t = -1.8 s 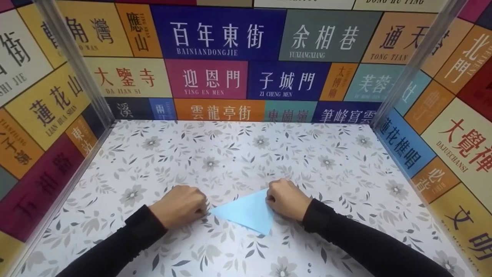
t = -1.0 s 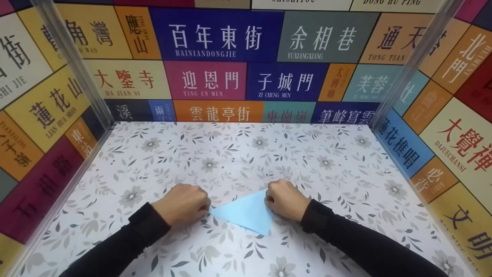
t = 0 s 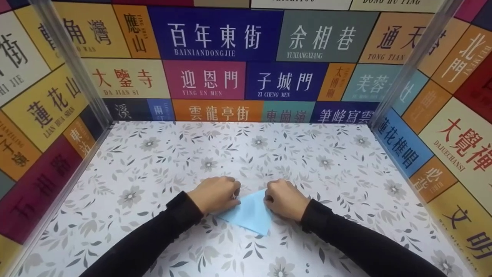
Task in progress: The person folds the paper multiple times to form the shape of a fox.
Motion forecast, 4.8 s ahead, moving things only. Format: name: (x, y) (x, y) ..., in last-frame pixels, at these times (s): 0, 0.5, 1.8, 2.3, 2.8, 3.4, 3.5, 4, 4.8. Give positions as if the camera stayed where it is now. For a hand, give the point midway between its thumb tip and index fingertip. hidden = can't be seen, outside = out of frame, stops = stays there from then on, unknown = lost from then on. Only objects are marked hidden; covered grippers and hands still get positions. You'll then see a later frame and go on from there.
light blue folded paper: (250, 212) (250, 212) (251, 212) (251, 212) (250, 208) (249, 199) (249, 198) (249, 191) (246, 179)
left hand: (243, 195) (247, 197) (249, 195) (250, 195) (251, 190) (251, 181) (251, 179) (250, 174) (251, 167)
right hand: (275, 198) (274, 198) (274, 198) (274, 198) (270, 187) (259, 179) (258, 179) (257, 173) (256, 166)

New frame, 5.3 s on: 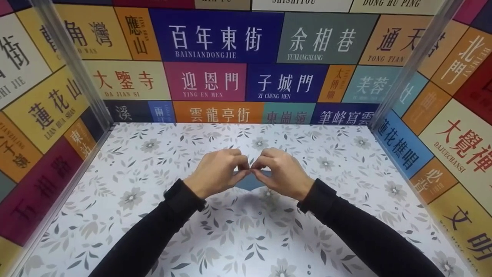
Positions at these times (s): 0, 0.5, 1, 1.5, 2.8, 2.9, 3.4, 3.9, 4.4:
light blue folded paper: (249, 180) (249, 180) (248, 179) (243, 173) (221, 163) (218, 163) (222, 165) (230, 168) (240, 170)
left hand: (253, 169) (252, 168) (251, 167) (239, 165) (217, 157) (213, 156) (217, 158) (224, 160) (235, 162)
right hand: (258, 168) (257, 167) (257, 166) (265, 163) (291, 156) (296, 154) (291, 153) (279, 153) (267, 155)

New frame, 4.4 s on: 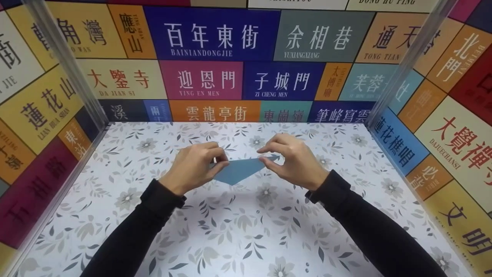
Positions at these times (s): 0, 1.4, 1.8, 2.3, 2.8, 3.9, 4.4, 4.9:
light blue folded paper: (238, 169) (246, 180) (247, 179) (251, 181) (252, 183) (255, 177) (258, 174) (266, 168)
left hand: (232, 161) (243, 171) (245, 172) (248, 171) (248, 171) (232, 170) (219, 170) (203, 168)
right hand: (264, 154) (258, 168) (258, 167) (260, 167) (261, 168) (266, 163) (274, 160) (285, 157)

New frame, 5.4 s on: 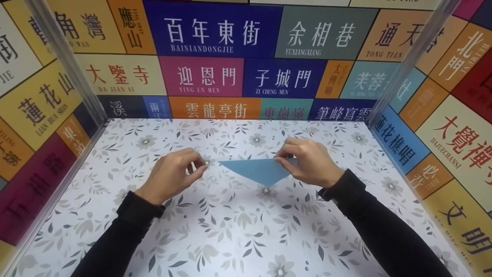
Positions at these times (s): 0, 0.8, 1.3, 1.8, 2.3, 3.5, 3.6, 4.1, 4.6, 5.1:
light blue folded paper: (261, 169) (253, 182) (251, 189) (246, 188) (243, 198) (243, 206) stops
left hand: (210, 164) (224, 170) (229, 177) (224, 174) (223, 182) (223, 189) (223, 189) (223, 188) (233, 196) (245, 214)
right hand: (282, 158) (270, 169) (267, 173) (272, 170) (269, 178) (272, 189) (273, 189) (274, 189) (268, 192) (257, 208)

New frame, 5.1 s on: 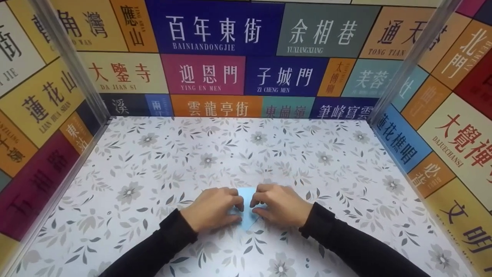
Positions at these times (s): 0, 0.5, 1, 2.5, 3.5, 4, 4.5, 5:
left hand: (246, 211) (245, 213) (245, 213) (245, 209) (244, 211) (244, 203) (239, 196) (237, 194)
right hand: (258, 206) (255, 219) (254, 220) (253, 217) (256, 211) (256, 202) (255, 199) (255, 192)

